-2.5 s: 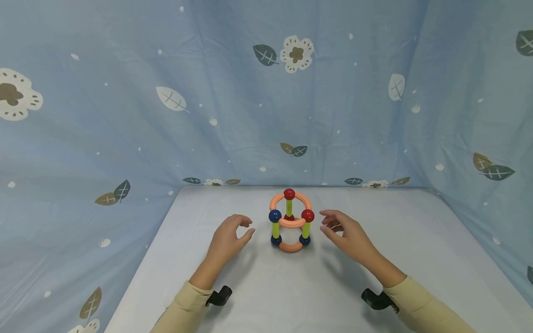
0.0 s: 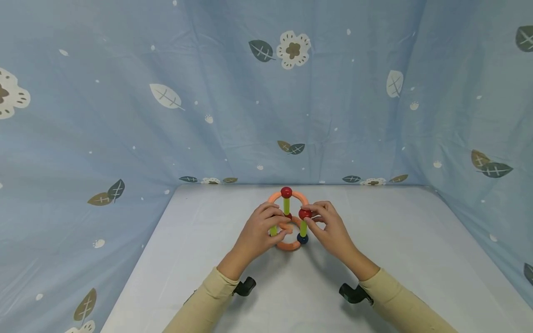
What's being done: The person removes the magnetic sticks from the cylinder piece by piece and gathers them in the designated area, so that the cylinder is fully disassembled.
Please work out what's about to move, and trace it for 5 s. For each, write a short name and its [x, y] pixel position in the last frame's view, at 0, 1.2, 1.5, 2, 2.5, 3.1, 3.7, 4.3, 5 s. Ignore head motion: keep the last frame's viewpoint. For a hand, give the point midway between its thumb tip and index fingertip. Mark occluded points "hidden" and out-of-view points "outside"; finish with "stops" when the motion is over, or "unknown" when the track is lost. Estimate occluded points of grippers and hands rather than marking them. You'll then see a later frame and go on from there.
curved orange magnetic stick: [286, 227] [280, 229] [280, 229] [280, 229] [281, 228] [287, 232] [295, 233] stops
blue magnetic ball: [272, 215] [272, 215] [272, 215] [272, 215] [272, 214] [276, 220] [283, 222] stops
straight lime green magnetic stick: [273, 230] [273, 230] [273, 230] [273, 230] [272, 228] [277, 234] [283, 236] stops
curved orange magnetic stick: [272, 198] [272, 198] [272, 198] [272, 198] [272, 199] [270, 204] [269, 211] [269, 206] [269, 206]
left hand: [287, 228] [269, 216] [262, 223] [263, 236] [269, 239] [274, 245] [279, 248] [276, 246] [261, 228]
right hand: [302, 215] [311, 220] [312, 229] [307, 238] [304, 241] [305, 234] [303, 227] [306, 227] [304, 231]

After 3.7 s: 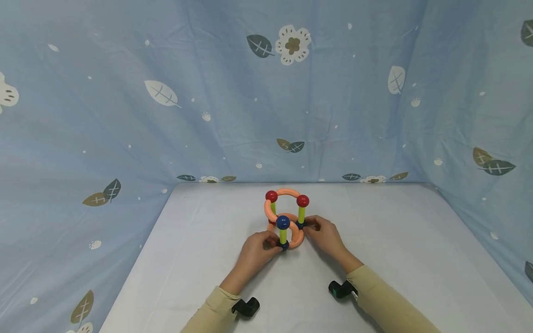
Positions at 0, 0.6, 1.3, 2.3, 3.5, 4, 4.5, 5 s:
curved orange magnetic stick: [295, 232] [295, 232] [295, 232] [294, 228] [307, 232] [335, 233] [351, 231] [353, 233]
left hand: [279, 248] [276, 246] [260, 228] [282, 225] stops
right hand: [303, 226] [306, 226] [304, 231] [289, 227] [300, 231] [329, 233] [346, 230] [348, 232]

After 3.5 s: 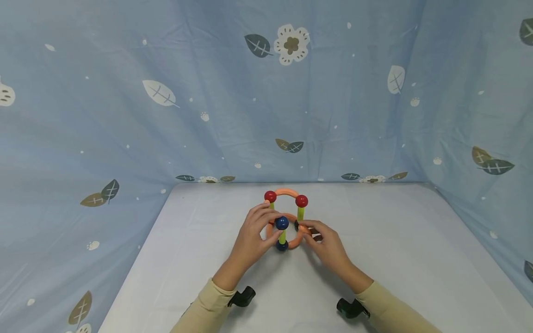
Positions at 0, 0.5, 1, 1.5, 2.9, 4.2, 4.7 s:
curved orange magnetic stick: [306, 232] [334, 233] [350, 231] [352, 233] stops
left hand: [280, 226] [280, 225] [281, 225] [281, 226] [270, 221] [270, 222] [269, 227]
right hand: [299, 231] [328, 233] [345, 230] [347, 232] [280, 224] stops

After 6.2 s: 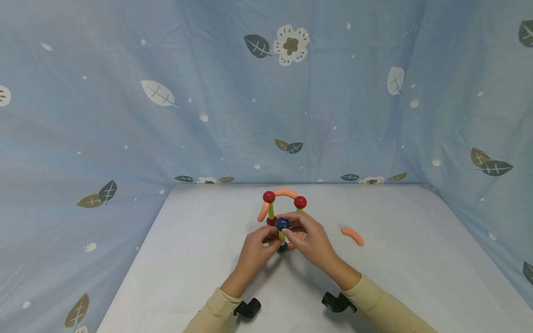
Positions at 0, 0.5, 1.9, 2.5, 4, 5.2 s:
blue magnetic ball: [282, 224] [302, 225] [332, 210] stops
straight lime green magnetic stick: [281, 237] [281, 237] [281, 237] [281, 237] [281, 235] [268, 235]
left hand: [280, 239] [280, 240] [280, 241] [280, 241] [280, 240] [267, 240]
right hand: [279, 226] [301, 228] [332, 209] [334, 212] [282, 248] [281, 248]

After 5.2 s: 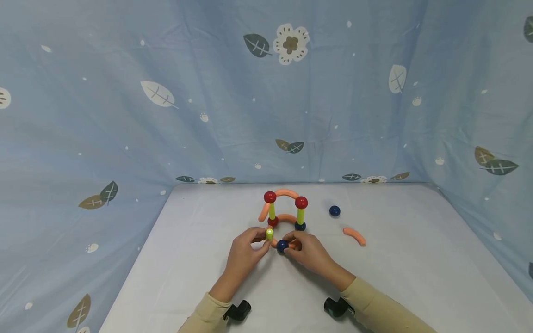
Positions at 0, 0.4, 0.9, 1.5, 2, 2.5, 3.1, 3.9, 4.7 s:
straight lime green magnetic stick: [269, 236] [245, 234] [228, 228] [225, 232] stops
curved orange magnetic stick: [264, 212] [264, 212] [264, 212] [264, 212] [264, 212] [264, 212] [264, 212] [264, 215] [268, 222]
left hand: [267, 240] [244, 239] [225, 234] [220, 234] [221, 233] [225, 229] [245, 236] [271, 241] [263, 238]
right hand: [282, 248] [283, 249] [282, 249] [283, 249] [284, 249] [289, 247] [301, 245] [300, 234] [302, 234]

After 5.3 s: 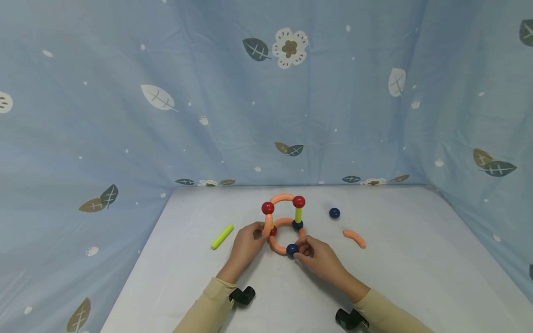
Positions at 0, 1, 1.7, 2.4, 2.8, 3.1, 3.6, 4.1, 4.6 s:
curved orange magnetic stick: [268, 225] [271, 230] [283, 235] [290, 234] stops
left hand: [266, 232] [266, 237] [268, 245] [272, 251] [268, 248] [262, 240] [256, 222] [271, 225] [276, 229]
right hand: [294, 253] [297, 248] [300, 238] [297, 230] [300, 230] [303, 230] [297, 231] [286, 234] [282, 234]

